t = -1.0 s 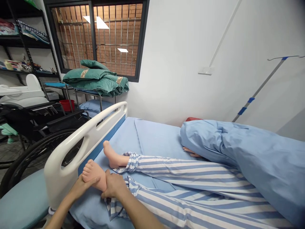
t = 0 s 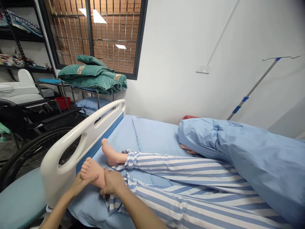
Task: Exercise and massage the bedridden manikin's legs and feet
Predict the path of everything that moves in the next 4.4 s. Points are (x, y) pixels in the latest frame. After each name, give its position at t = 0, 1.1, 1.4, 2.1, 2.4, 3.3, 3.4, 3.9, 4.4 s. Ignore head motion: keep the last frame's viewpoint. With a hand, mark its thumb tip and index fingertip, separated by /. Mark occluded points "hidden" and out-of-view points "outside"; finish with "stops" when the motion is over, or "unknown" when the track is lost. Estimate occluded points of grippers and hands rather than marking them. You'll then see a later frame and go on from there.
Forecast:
right hand: (100, 197)/(105, 174) (100, 196)/(105, 174) (101, 196)/(106, 174) (100, 196)/(105, 174) (101, 196)/(105, 174) (100, 197)/(105, 174) (101, 196)/(106, 174) (98, 195)/(105, 174) (97, 183)/(102, 169)

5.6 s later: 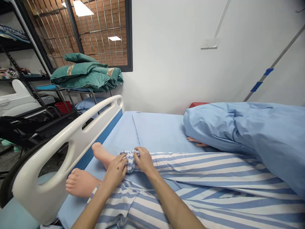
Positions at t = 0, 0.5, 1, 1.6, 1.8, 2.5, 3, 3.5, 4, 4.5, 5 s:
left hand: (124, 165)/(129, 162) (118, 162)/(118, 156) (130, 147)/(129, 154) (129, 150)/(128, 153) (130, 146)/(130, 151) (136, 146)/(136, 153) (150, 142)/(151, 150) (151, 147)/(150, 153) (163, 143)/(164, 150) (165, 146)/(164, 153) (181, 143)/(183, 151)
right hand: (135, 152)/(133, 150) (134, 152)/(133, 152) (136, 151)/(134, 154) (132, 144)/(132, 151) (134, 142)/(135, 150) (144, 140)/(145, 148) (153, 140)/(154, 147) (161, 141)/(163, 149) (165, 139)/(166, 146) (179, 141)/(181, 150) (184, 138)/(185, 146)

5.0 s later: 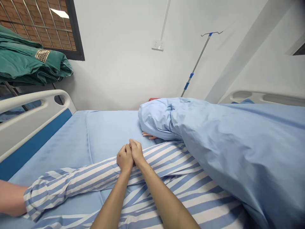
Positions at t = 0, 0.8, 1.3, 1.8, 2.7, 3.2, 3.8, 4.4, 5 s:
left hand: (128, 145)/(130, 153) (139, 141)/(140, 149) (141, 144)/(140, 152) (149, 139)/(150, 146) (159, 140)/(159, 147) (147, 142)/(148, 152) (67, 165)/(64, 176) (65, 167)/(69, 174) (67, 158)/(73, 166)
right hand: (130, 139)/(132, 147) (142, 137)/(143, 146) (146, 137)/(148, 145) (153, 134)/(152, 142) (169, 130)/(165, 137) (167, 132)/(164, 138) (165, 134)/(163, 140) (78, 153)/(81, 163) (70, 156)/(71, 165)

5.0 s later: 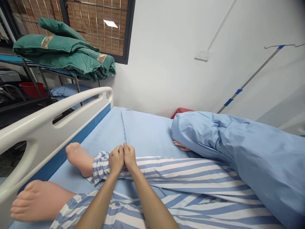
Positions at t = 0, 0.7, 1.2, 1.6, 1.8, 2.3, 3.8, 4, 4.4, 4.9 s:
left hand: (122, 144)/(124, 151) (128, 145)/(129, 153) (133, 146)/(135, 152) (134, 148)/(134, 156) (142, 147)/(140, 155) (149, 148)/(150, 155) (160, 150)/(159, 157) (161, 150)/(160, 157) (178, 149)/(179, 157) (178, 150)/(179, 158)
right hand: (125, 142)/(125, 150) (132, 145)/(131, 154) (136, 143)/(136, 151) (147, 145)/(149, 154) (148, 145)/(149, 154) (152, 144)/(154, 152) (177, 146)/(179, 155) (179, 145)/(179, 154) (183, 145)/(184, 152) (190, 145)/(191, 154)

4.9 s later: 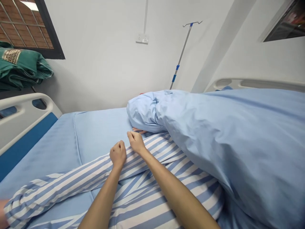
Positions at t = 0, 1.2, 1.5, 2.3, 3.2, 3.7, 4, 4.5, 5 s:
left hand: (121, 142)/(124, 150) (133, 137)/(136, 143) (134, 138)/(136, 144) (141, 134)/(145, 138) (59, 182)/(56, 202) outside outside outside outside

